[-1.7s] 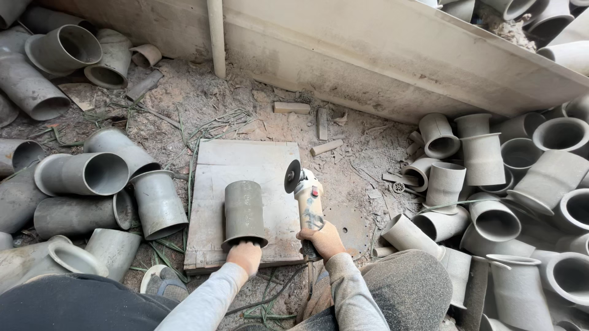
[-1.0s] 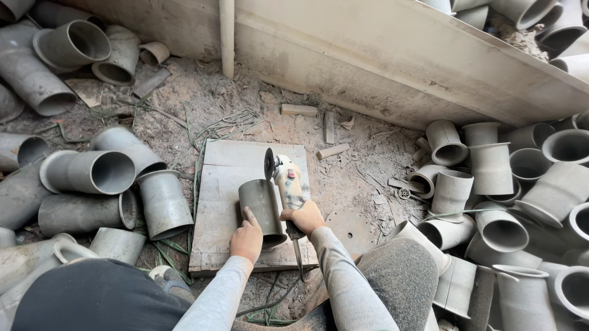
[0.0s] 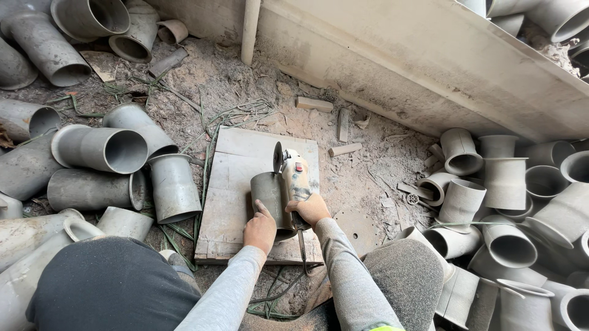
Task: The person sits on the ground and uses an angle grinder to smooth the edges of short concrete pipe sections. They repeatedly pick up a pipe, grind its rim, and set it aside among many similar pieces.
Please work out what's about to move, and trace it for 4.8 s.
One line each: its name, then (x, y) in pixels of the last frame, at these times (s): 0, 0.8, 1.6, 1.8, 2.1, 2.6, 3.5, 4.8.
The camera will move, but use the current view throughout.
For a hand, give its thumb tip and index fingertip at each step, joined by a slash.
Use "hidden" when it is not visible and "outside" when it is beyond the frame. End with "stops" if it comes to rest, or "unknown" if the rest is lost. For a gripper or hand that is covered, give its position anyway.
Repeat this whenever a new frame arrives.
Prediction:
angle grinder: (296, 180) (297, 186) (296, 193) (297, 195) (298, 198) (299, 205) (300, 217) (302, 230)
right hand: (289, 209)/(294, 205) (290, 215)/(296, 210) (290, 223)/(296, 217) (290, 226)/(296, 221) (290, 231)/(296, 227) (292, 241)/(298, 236) (292, 255)/(300, 245) (293, 270)/(306, 259)

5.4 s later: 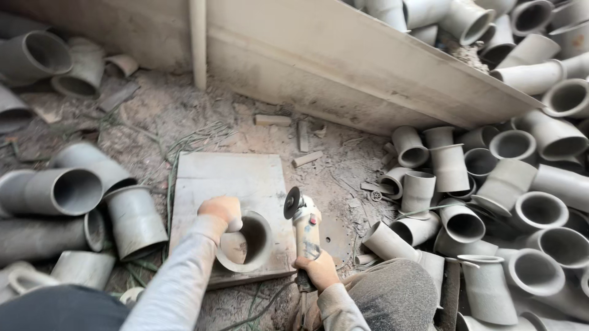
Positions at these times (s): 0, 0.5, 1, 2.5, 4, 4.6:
angle grinder: (306, 230) (296, 232) (297, 229) (297, 220) (275, 193) (275, 196)
short grey flanged pipe: (135, 221) (147, 213) (156, 207) (253, 230) (246, 216) (245, 215)
left hand: (234, 221)/(235, 218) outside (145, 230)/(131, 208) (245, 264)/(226, 231) (241, 241)/(230, 227) (240, 237)/(230, 225)
right hand: (296, 262)/(300, 257) (286, 265)/(289, 260) (289, 261)/(292, 256) (288, 254)/(292, 247) (270, 223)/(275, 218) (270, 225)/(276, 219)

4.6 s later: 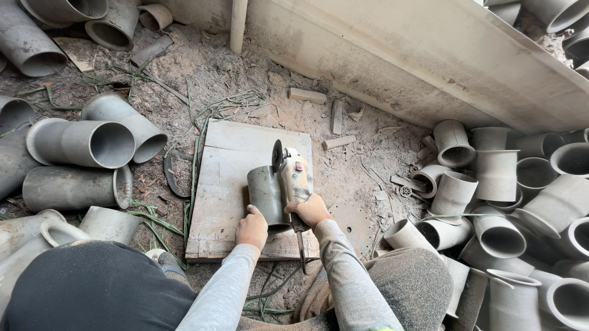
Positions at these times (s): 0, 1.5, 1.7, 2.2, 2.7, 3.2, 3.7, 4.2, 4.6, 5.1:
angle grinder: (295, 180) (296, 194) (296, 196) (298, 203) (298, 209) (301, 218) (304, 225) (305, 228) (315, 225) (334, 227)
short grey flanged pipe: (267, 197) (267, 195) (267, 196) (267, 196) (266, 195) (267, 194) (267, 192) (269, 191) (269, 195) (321, 156)
left hand: (256, 218)/(246, 206) (256, 215)/(246, 204) (256, 215)/(246, 203) (255, 214)/(246, 203) (255, 214)/(246, 203) (256, 213)/(247, 203) (257, 212)/(248, 202) (258, 211)/(249, 202) (256, 214)/(249, 204) (331, 122)/(331, 117)
right hand: (288, 210)/(293, 204) (290, 227)/(297, 223) (289, 229)/(296, 225) (291, 238)/(299, 233) (293, 245)/(300, 240) (294, 256)/(303, 248) (297, 262)/(306, 252) (299, 266)/(311, 255) (308, 262)/(313, 252) (320, 247)/(319, 249)

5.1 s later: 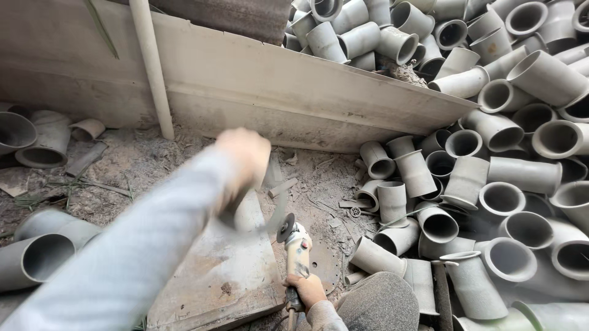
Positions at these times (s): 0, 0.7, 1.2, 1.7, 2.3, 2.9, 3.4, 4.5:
angle grinder: (297, 256) (291, 250) (278, 251) (282, 244) (279, 246) (257, 229) stops
short grey flanged pipe: (32, 262) (32, 262) (48, 247) (201, 269) (235, 271) (237, 258) (237, 257) (234, 253)
left hand: (248, 167)/(250, 163) (50, 289)/(42, 284) (66, 258)/(67, 259) (192, 223)/(192, 219) (226, 313)/(227, 268) (230, 279)/(217, 262) (232, 277)/(219, 260) (232, 275)/(218, 257)
right hand: (288, 279)/(289, 282) (289, 281)/(290, 278) (276, 285)/(280, 278) (278, 275)/(281, 272) (275, 279)/(277, 274) (254, 260)/(259, 254) stops

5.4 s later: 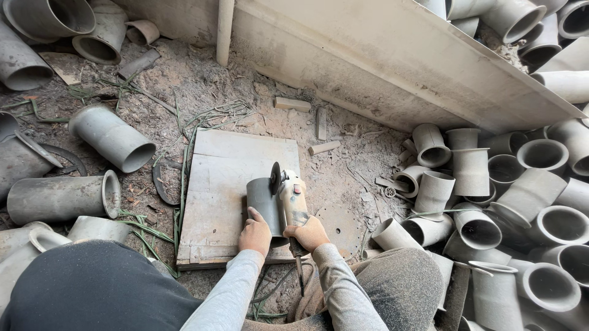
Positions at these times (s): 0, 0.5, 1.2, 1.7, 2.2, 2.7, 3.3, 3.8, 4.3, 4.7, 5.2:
angle grinder: (293, 201) (293, 207) (294, 216) (295, 223) (296, 232) (297, 239) (301, 243) (316, 236) (310, 230) (304, 230) (297, 221)
short grey flanged pipe: (264, 208) (264, 207) (263, 206) (263, 203) (262, 201) (264, 200) (264, 201) (249, 240) hidden hidden hidden
short grey flanged pipe: (98, 231) (98, 231) (98, 231) (98, 231) (98, 231) (98, 231) (98, 231) (98, 231) (98, 231) (98, 231) (140, 237)
left hand: (258, 226)/(247, 207) (257, 225)/(246, 206) (257, 223)/(245, 205) (257, 223)/(245, 204) (257, 222)/(244, 203) (257, 221)/(244, 202) (255, 218)/(245, 201) (258, 201)/(260, 197) unknown
right hand: (287, 233)/(292, 229) (287, 241)/(294, 236) (289, 252)/(295, 248) (288, 260)/(296, 255) (288, 269)/(298, 262) (289, 276)/(301, 267) (295, 280)/(305, 266) (304, 262)/(304, 263) (299, 262)/(301, 260) (295, 260)/(297, 256) (289, 254)/(291, 246)

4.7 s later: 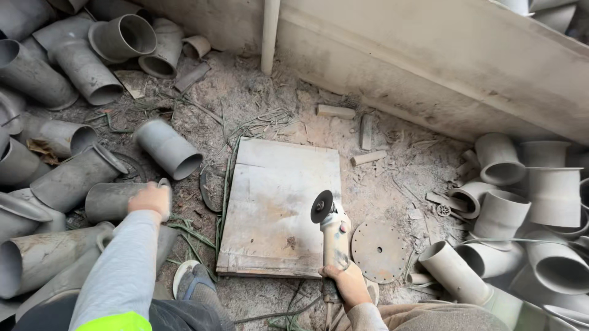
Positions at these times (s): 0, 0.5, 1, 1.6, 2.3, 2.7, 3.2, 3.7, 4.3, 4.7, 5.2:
angle grinder: (335, 237) (327, 228) (344, 231) (336, 228) (323, 194) (317, 187) (316, 187) (316, 190) (315, 194) (314, 198) (317, 205)
short grey flanged pipe: (163, 245) (172, 238) (276, 227) (279, 226) (294, 213) (294, 211) (292, 210) (292, 208) (291, 206) (290, 206) (291, 202)
left hand: (162, 209)/(161, 198) (178, 209)/(188, 204) (279, 210)/(283, 194) (267, 249)/(262, 215) (283, 231)/(274, 210) (283, 229)/(273, 213) (283, 229)/(273, 212) (284, 227)/(273, 210) (284, 223)/(273, 208) stops
right hand: (324, 268)/(326, 264) (317, 263)/(320, 254) (331, 263)/(335, 260) (323, 263)/(328, 253) (316, 225)/(321, 220) (309, 217)/(315, 213) (308, 217)/(315, 211) (308, 220)/(316, 214) (309, 226)/(315, 222) (308, 231)/(315, 227) (310, 238)/(316, 234)

